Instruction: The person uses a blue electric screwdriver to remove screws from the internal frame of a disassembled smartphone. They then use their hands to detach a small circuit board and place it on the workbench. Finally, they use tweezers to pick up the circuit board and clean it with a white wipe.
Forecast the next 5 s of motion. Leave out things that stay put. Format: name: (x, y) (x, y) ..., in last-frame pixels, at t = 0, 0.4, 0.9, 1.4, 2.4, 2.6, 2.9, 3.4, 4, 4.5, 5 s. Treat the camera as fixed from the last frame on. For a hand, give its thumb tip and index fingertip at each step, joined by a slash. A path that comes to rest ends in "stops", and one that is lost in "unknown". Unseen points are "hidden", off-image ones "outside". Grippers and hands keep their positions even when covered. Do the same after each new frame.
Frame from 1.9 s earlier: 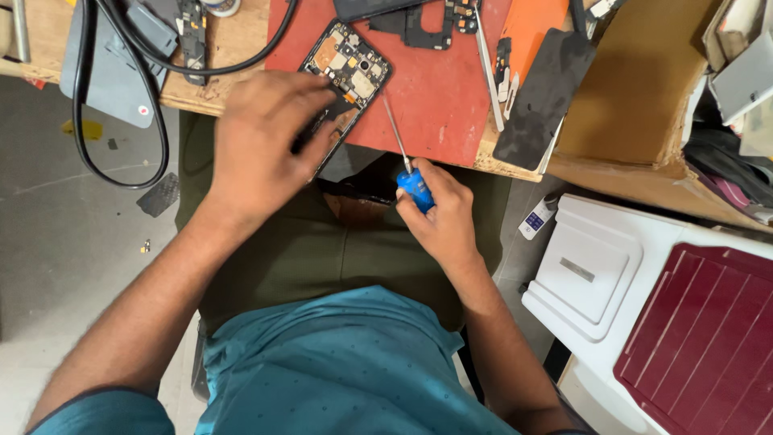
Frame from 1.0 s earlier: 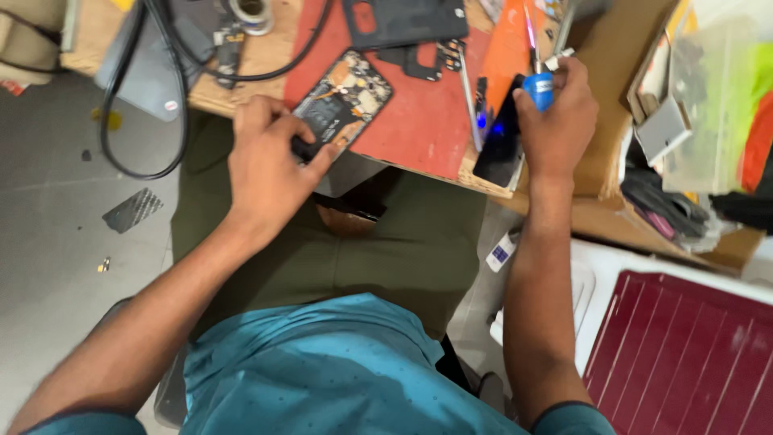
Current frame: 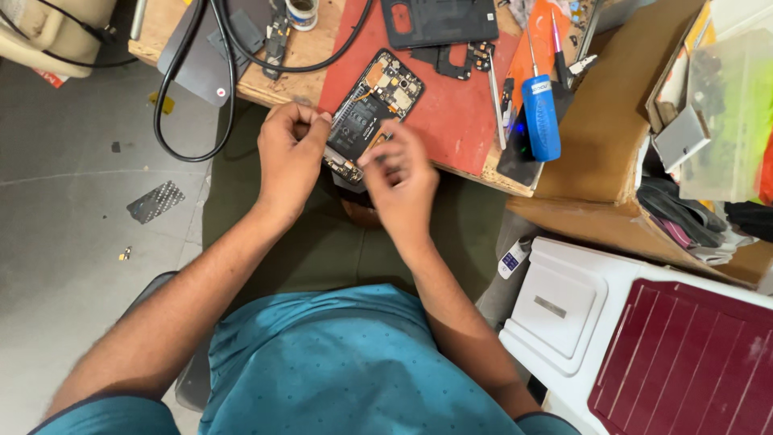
opened smartphone with exposed battery: (366, 118) (371, 115) (374, 114) (379, 116) (379, 114) (386, 117) (386, 120) (385, 122) (391, 128) (392, 120) (405, 117)
black flex ribbon cable: (368, 133) (372, 132) (377, 130) (381, 132) (388, 125) (427, 119) (537, 51) (503, 68) stops
left hand: (324, 118)/(321, 129) (344, 157)/(350, 143) (348, 163)/(357, 153) (357, 164)/(368, 155) (357, 165)/(368, 155) (359, 170)/(370, 156) (364, 164)/(369, 158) (355, 149)/(368, 159) (359, 152)/(375, 158) (378, 173)/(388, 156) (378, 200)/(394, 176)
right hand: (367, 158)/(385, 124) (369, 164)/(380, 135) (360, 176)/(360, 161) (377, 185)/(375, 175) (376, 166)/(383, 164) (436, 139)/(439, 136) (568, 97)/(562, 97) (525, 112)/(524, 103) (397, 103)/(398, 101) (415, 136)/(415, 117) (414, 225)/(427, 210)

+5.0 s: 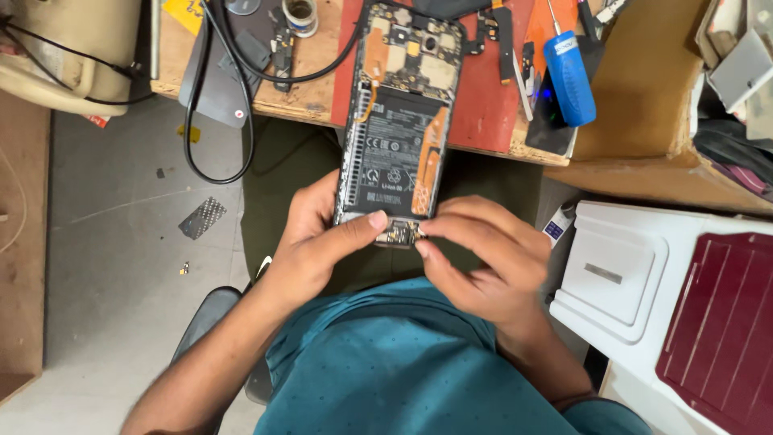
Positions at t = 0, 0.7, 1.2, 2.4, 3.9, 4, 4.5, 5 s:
opened smartphone with exposed battery: (399, 126) (394, 143) (394, 139) (390, 137) (405, 140) (400, 138) (411, 134) (423, 152)
left hand: (384, 215)/(398, 187) (389, 228)/(397, 220) (388, 223)/(400, 212) (367, 210)/(398, 198) (371, 222)/(400, 202) (363, 217)/(399, 194) (382, 222)/(400, 190) (386, 212)/(407, 192)
right hand: (425, 235)/(434, 219) (410, 241)/(414, 234) (411, 238)/(414, 225) (408, 243)/(412, 227) (430, 233)/(445, 226) (427, 230)/(440, 223) (395, 252)/(398, 239) (392, 248)/(402, 229)

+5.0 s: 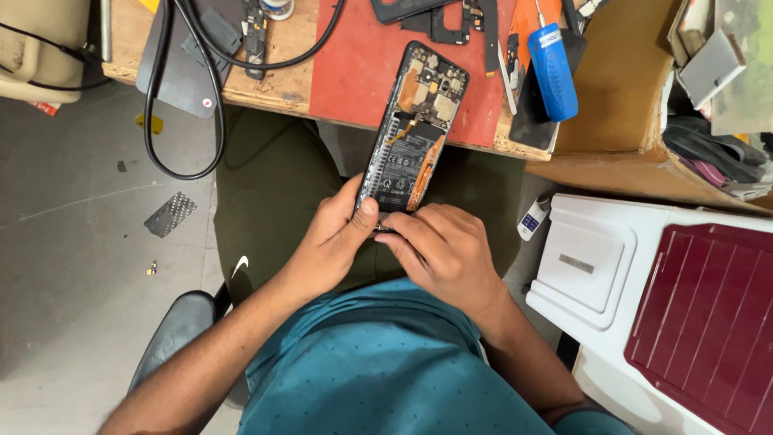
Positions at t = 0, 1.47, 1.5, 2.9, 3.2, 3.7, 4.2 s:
opened smartphone with exposed battery: (412, 138) (440, 189) (438, 185) (396, 203) (399, 191) (397, 175) (402, 203)
left hand: (374, 201)/(395, 180) (385, 245)/(391, 213) (384, 245)/(390, 213) (383, 233)/(388, 206) (383, 229)/(388, 205) (341, 224)/(379, 198) (379, 251)/(389, 212)
right hand: (381, 238)/(390, 218) (388, 237)/(414, 227) (389, 238)/(415, 227) (388, 236)/(407, 228) (382, 229)/(402, 225) stops

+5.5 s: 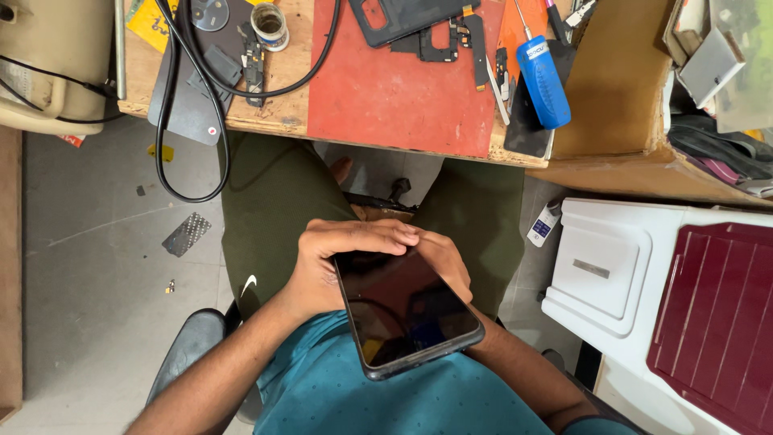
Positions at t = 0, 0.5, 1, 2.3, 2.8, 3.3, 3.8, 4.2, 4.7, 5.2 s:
opened smartphone with exposed battery: (405, 307) (415, 263) (425, 280) hidden hidden hidden (336, 267) (407, 126) (398, 120) (387, 138)
small blue-green circuit board: hidden hidden hidden hidden hidden hidden hidden (405, 198) (403, 217) (410, 225)
left hand: (395, 297)/(400, 252) (391, 252)/(415, 220) (390, 270)/(421, 257) (373, 249)/(388, 239) (375, 265)/(385, 254) (362, 271)/(373, 256) (332, 282)/(343, 267) (389, 172)/(402, 158) (382, 183)/(396, 157) (391, 213)/(393, 165)
right hand: (381, 284)/(401, 252) (393, 263)/(416, 227) (627, 162)/(639, 154) (53, 17)/outside (89, 150)/(94, 148) (304, 219)/(301, 207) (399, 224)/(400, 207) (410, 204)/(421, 189) (403, 223)/(402, 211) (415, 230)/(425, 217)

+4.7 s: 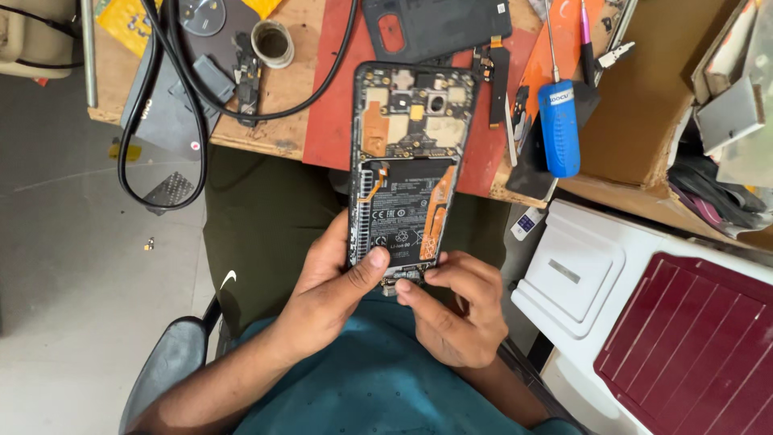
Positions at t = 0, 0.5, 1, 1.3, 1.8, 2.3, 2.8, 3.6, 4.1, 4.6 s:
opened smartphone with exposed battery: (407, 175) (392, 196) (417, 212) (412, 212) (383, 202) (379, 199) (366, 201) (369, 197) (376, 197) (400, 214)
small blue-green circuit board: (401, 283) (408, 291) (409, 298) (415, 307) (436, 302) (475, 278) (427, 291) (434, 327) (414, 300) (465, 205)
left hand: (382, 253)/(400, 213) (389, 283)/(395, 225) (397, 299)/(402, 238) (397, 302)/(399, 240) (391, 291)/(390, 234) (393, 286)/(392, 228) (385, 289)/(383, 216) (380, 289)/(378, 213) (380, 288)/(383, 213) (399, 291)/(403, 226)
right hand: (400, 283)/(401, 283) (412, 294)/(425, 287) (425, 294)/(449, 293) (418, 311)/(438, 301) (449, 301)/(436, 283) (483, 291)/(480, 284) (434, 300)/(430, 295) (426, 330)/(444, 331) (412, 305)/(431, 292) (475, 215)/(489, 192)

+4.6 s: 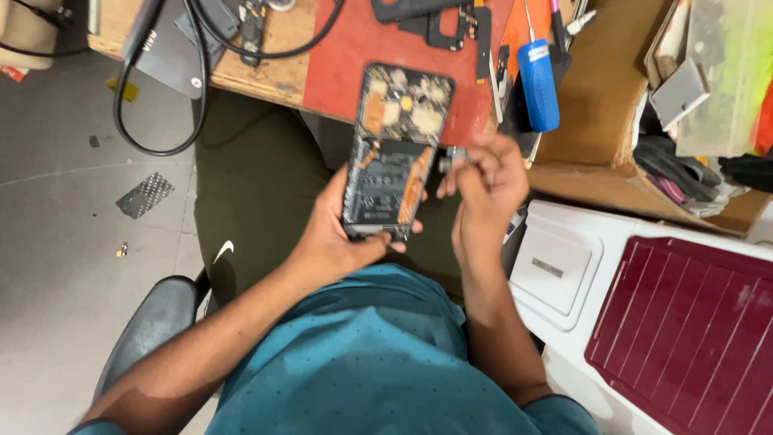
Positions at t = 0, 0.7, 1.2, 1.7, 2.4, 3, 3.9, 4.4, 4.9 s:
opened smartphone with exposed battery: (395, 153) (423, 196) (383, 149) (385, 147) (367, 122) (353, 135) stops
black phone back cover: (417, 7) (417, 7) (417, 7) (417, 7) outside (413, 96) (394, 173) (367, 208) (370, 208)
black motherboard cover plate: (437, 31) (437, 31) (437, 31) (437, 31) (437, 31) (437, 31) (431, 22) (365, 148) (359, 153)
left hand: (392, 230)/(397, 164) (387, 258)/(410, 203) (389, 217)/(385, 165) (384, 201)/(383, 158) (351, 133)/(367, 132) (342, 133)/(355, 115) (352, 158)/(364, 111) (300, 115)/(371, 120) (355, 158)/(367, 110)
right hand: (463, 168)/(475, 144) (392, 12)/outside (443, 179)/(415, 187) (383, 222)/(404, 169) (430, 3)/outside (420, 105)/(429, 87) (431, 63)/outside (357, 193)/(369, 95) (470, 57)/(489, 41)

